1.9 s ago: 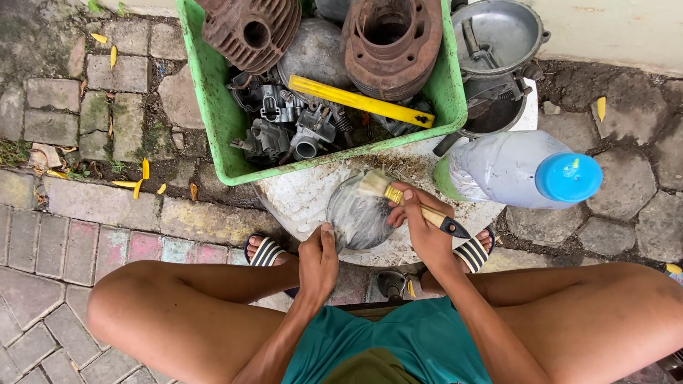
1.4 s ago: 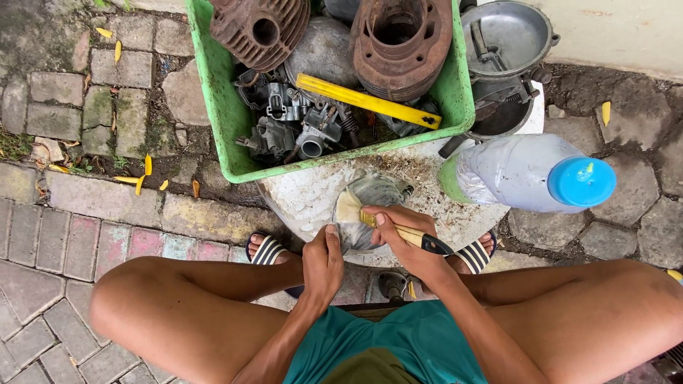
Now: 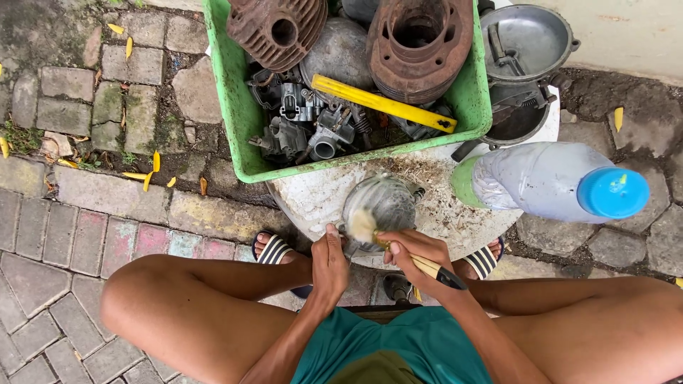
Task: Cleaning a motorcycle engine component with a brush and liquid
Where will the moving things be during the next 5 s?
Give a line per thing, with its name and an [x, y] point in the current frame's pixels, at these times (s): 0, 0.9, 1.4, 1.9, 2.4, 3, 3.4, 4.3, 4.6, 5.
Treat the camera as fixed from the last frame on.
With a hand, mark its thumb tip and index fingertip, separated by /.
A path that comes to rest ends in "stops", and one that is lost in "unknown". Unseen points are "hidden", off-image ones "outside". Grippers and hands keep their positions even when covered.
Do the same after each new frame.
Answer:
wooden paintbrush with black-tipped handle: [408, 254] [415, 258] [427, 252] [429, 269] [421, 287] [450, 244] [437, 253] [438, 217] [422, 221] [407, 228]
left hand: [325, 231]/[344, 259] [337, 229]/[340, 230] [338, 229]/[348, 235] [337, 230]/[347, 234] [335, 220]/[352, 242] [335, 230]/[340, 232] [337, 233]/[343, 231] [339, 233]/[353, 258] [342, 237]/[357, 246] [342, 238]/[354, 234]
right hand: [394, 244]/[378, 237] [405, 248]/[390, 238] [423, 246]/[414, 229] [422, 261]/[417, 244] [416, 280]/[408, 267] [444, 238]/[431, 225] [428, 241]/[413, 228] [434, 204]/[422, 193] [417, 208]/[404, 196] [398, 214]/[384, 204]

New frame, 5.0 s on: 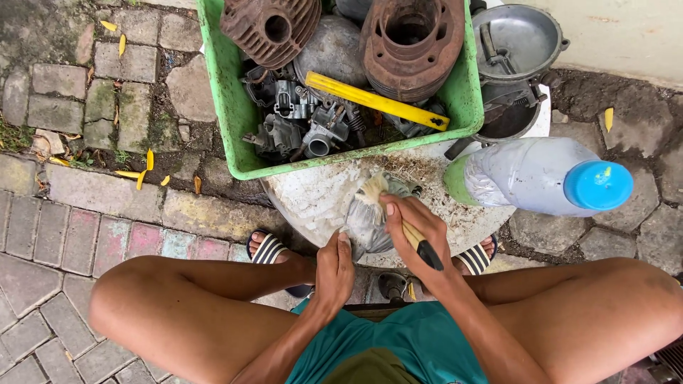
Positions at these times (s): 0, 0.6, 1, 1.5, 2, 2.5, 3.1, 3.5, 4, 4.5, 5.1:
wooden paintbrush with black-tipped handle: [401, 224] [404, 232] [400, 245] [393, 268] [395, 266] [403, 250] [397, 252] [406, 242] [406, 238] [357, 268] [383, 234]
round grey metal engine cover: [379, 214] [383, 212] [381, 210] [380, 208] [376, 206] [373, 206] [371, 204] stops
left hand: [337, 234]/[349, 231] [329, 240]/[349, 234] [326, 237]/[342, 224] [322, 229]/[336, 215] [312, 221]/[333, 219] [306, 218]/[333, 220] [307, 216]/[334, 221] [300, 217]/[331, 248] [370, 259]/[343, 228] [327, 233]/[328, 227] [324, 232]/[323, 225]
right hand: [392, 210]/[378, 201] [390, 218]/[375, 211] [387, 234]/[372, 233] [375, 258]/[360, 256] [383, 260]/[369, 254] [395, 236]/[381, 225] [386, 235]/[371, 235] [395, 227]/[380, 228] [399, 223]/[382, 216] [348, 261]/[338, 244] [377, 221]/[367, 207]

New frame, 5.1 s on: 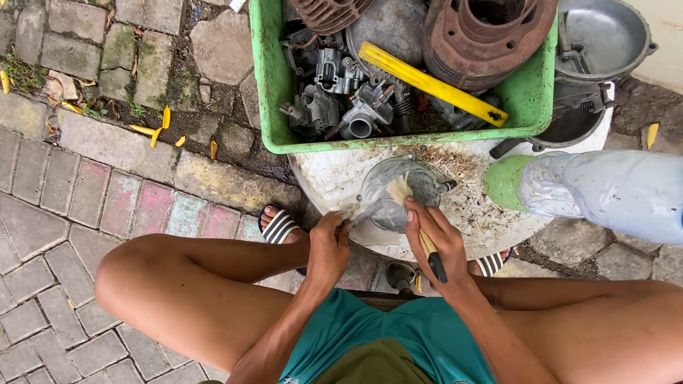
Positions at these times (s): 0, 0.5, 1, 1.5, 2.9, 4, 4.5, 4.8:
wooden paintbrush with black-tipped handle: [418, 229] [409, 262] [407, 256] [408, 256] [438, 270] [470, 231] [462, 202] [446, 193]
left hand: [352, 218]/[350, 210] [353, 219]/[349, 208] [355, 216]/[354, 210] [360, 211]/[357, 216] [374, 206]/[361, 221] [365, 211]/[357, 219] stops
right hand: [413, 215]/[404, 199] [401, 245]/[391, 232] [397, 243]/[389, 234] [396, 246]/[389, 237] [433, 261]/[426, 251] [466, 219]/[458, 205] [457, 187]/[446, 176] [444, 173]/[433, 163]

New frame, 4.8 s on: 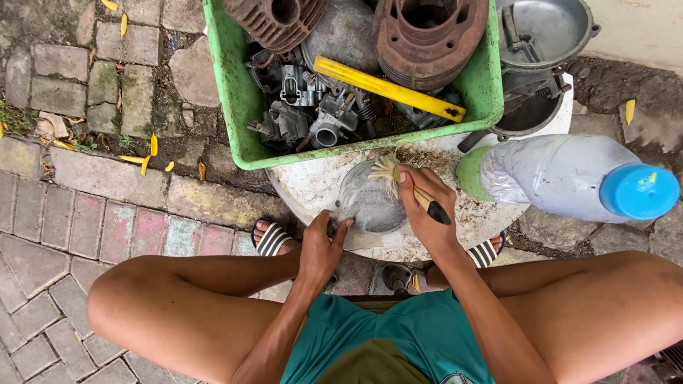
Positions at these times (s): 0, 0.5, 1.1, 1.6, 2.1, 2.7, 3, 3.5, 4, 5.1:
wooden paintbrush with black-tipped handle: [412, 192] [387, 197] [379, 197] [377, 187] [367, 191] [394, 210] [397, 225] [408, 237] [423, 239] [401, 240]
left hand: [345, 218]/[336, 225] [350, 221]/[336, 228] [351, 221]/[338, 229] [353, 225]/[340, 230] [360, 229]/[344, 237] [356, 224]/[342, 226] [355, 225]/[339, 220] [359, 225]/[341, 216] [383, 229]/[342, 200] [369, 232]/[341, 217]
right hand: [407, 173]/[396, 164] [376, 185]/[369, 176] [360, 183]/[352, 183] [361, 174]/[355, 179] [346, 178]/[348, 183] [376, 200]/[365, 199] [380, 216]/[368, 210] [397, 227]/[386, 221] [414, 227]/[403, 216] [385, 228]/[373, 222]

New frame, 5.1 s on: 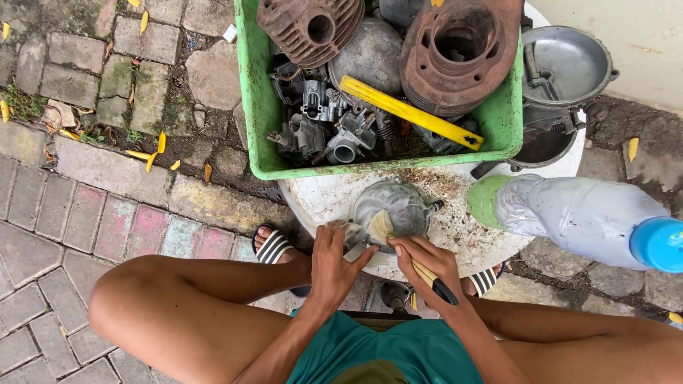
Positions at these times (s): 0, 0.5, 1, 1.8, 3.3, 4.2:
wooden paintbrush with black-tipped handle: [413, 260] [426, 260] [439, 273] [375, 291] [407, 285] [432, 283]
left hand: [378, 248]/[351, 231] [367, 242]/[352, 229] [370, 243]/[349, 228] [340, 239]/[330, 257] [363, 241]/[355, 227] [357, 228]/[354, 232]
right hand: [398, 247]/[386, 241] [418, 247]/[410, 238] [435, 259]/[426, 251] [361, 284]/[355, 272] [393, 274]/[385, 259] [425, 272]/[418, 261]

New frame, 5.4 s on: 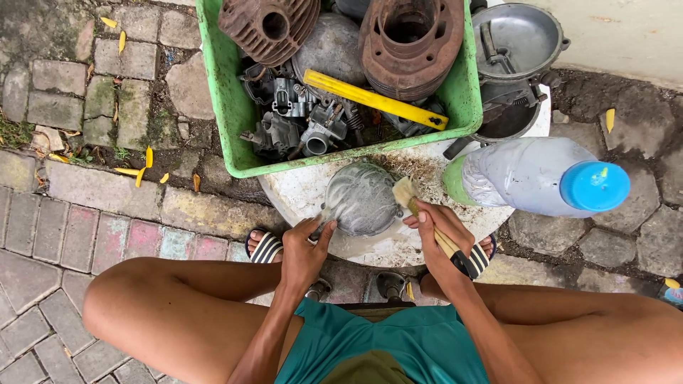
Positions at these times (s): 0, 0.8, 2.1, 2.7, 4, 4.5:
wooden paintbrush with black-tipped handle: [433, 228] [424, 223] [438, 223] [415, 231] [401, 214] [395, 226]
round grey metal engine cover: [362, 198] [363, 200] [353, 210] [341, 194] [348, 202] [350, 205]
left hand: [330, 221]/[324, 215] [337, 227]/[329, 220] [315, 200]/[315, 217] [307, 171]/[300, 184] [332, 180]/[313, 205] [343, 183]/[321, 209]
right hand: [428, 213]/[421, 200] [415, 206]/[408, 195] [432, 209]/[419, 198] [402, 215]/[392, 206] [385, 197]/[377, 189] [374, 223]/[364, 224]

